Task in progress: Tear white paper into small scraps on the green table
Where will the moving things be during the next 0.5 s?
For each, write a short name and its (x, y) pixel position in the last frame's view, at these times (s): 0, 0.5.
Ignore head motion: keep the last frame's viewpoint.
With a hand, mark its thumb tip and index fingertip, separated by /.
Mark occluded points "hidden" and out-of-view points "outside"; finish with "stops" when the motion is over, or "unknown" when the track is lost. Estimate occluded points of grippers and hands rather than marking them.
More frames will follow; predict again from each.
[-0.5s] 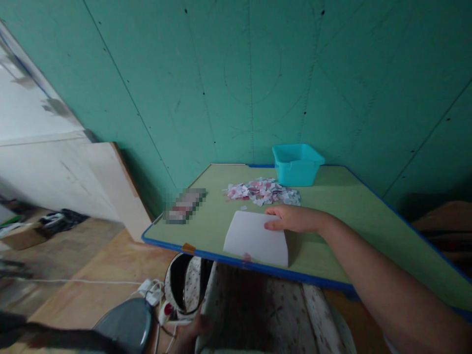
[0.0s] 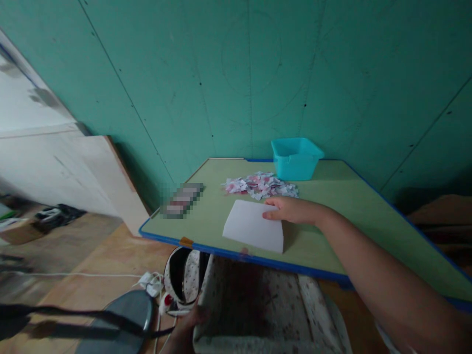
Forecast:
left hand: (209, 313)/(206, 303) (211, 309)/(218, 303)

